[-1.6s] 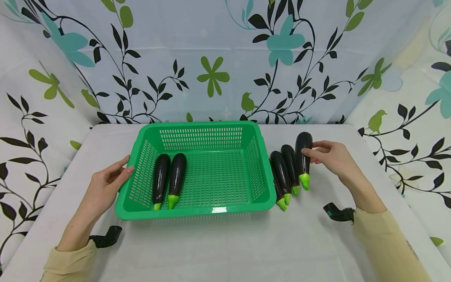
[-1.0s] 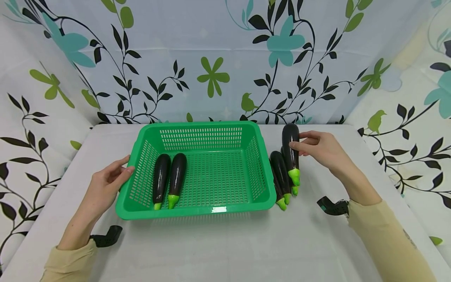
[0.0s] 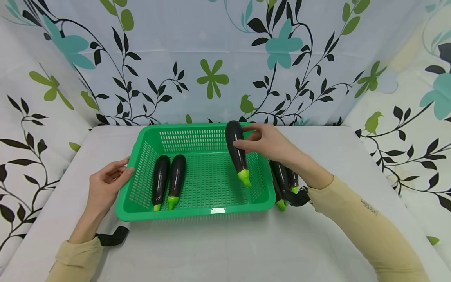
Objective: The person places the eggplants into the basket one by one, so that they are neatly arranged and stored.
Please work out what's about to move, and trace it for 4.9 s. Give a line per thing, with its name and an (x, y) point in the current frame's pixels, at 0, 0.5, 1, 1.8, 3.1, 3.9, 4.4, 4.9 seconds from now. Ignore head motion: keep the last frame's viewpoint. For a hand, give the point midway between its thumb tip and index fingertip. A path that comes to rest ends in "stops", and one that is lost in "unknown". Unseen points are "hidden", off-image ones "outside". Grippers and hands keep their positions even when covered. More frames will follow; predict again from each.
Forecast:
dark purple eggplant with green stem: (237, 151) (215, 150) (201, 154) (193, 163) (193, 174) stops
right hand: (234, 136) (212, 134) (198, 139) (191, 148) (189, 158) (192, 160) (206, 151) (233, 146)

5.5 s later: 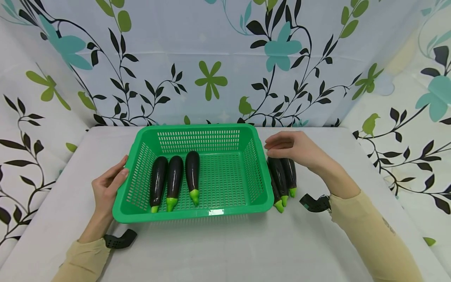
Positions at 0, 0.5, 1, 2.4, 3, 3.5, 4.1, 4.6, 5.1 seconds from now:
dark purple eggplant with green stem: (289, 171) (289, 171) (289, 171) (289, 170) (290, 169) (293, 165) (293, 161) (291, 161) (287, 161)
right hand: (263, 148) (280, 153) (287, 157) (286, 164) (287, 163) (291, 159) (291, 156) (289, 155) (286, 156)

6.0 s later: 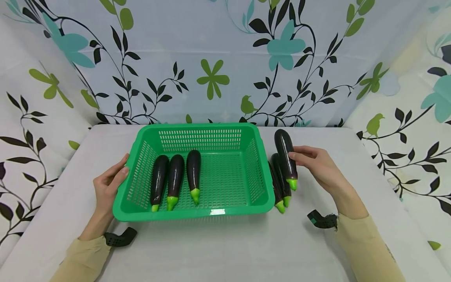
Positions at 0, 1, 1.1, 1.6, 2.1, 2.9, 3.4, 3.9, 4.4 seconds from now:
dark purple eggplant with green stem: (287, 157) (253, 146) (247, 143) (224, 123) (204, 138) (209, 164) (205, 173) stops
right hand: (286, 151) (252, 139) (247, 136) (224, 117) (203, 132) (206, 162) (202, 171) (202, 170) (199, 163)

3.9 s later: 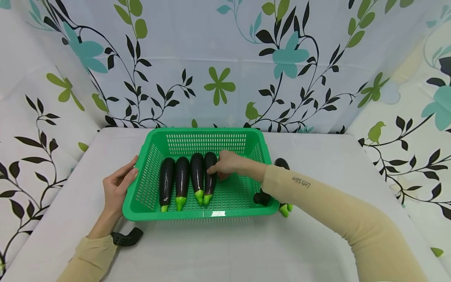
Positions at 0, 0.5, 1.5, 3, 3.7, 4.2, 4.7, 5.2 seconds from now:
dark purple eggplant with green stem: (283, 164) (283, 164) (283, 164) (283, 164) (283, 164) (294, 177) (300, 170) (304, 163)
right hand: (208, 172) (206, 166) (250, 147) (289, 163) (285, 171) (283, 172) (288, 167) (291, 161)

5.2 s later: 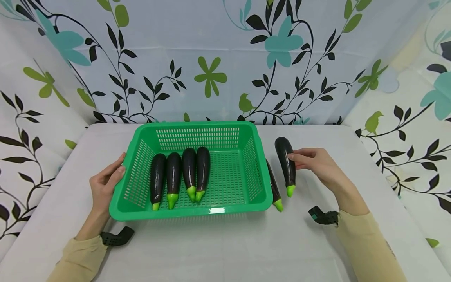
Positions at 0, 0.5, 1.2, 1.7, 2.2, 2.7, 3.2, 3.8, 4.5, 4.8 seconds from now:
dark purple eggplant with green stem: (287, 164) (286, 162) (275, 154) (256, 151) (239, 148) (224, 152) (215, 153) (213, 162) (217, 172) (218, 171)
right hand: (285, 155) (283, 151) (273, 143) (253, 140) (235, 137) (219, 142) (212, 147) (211, 155) (214, 165) (216, 159)

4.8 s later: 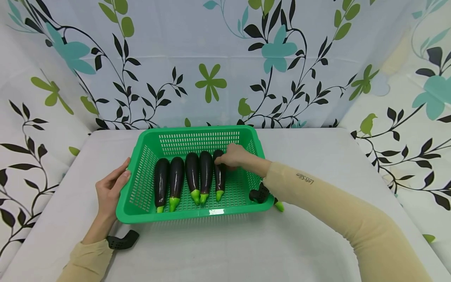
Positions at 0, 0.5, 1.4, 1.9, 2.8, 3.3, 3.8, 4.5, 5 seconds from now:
right hand: (217, 161) (215, 158) (212, 161) (236, 153) (269, 159) (266, 167) (263, 170) (266, 172) (269, 170)

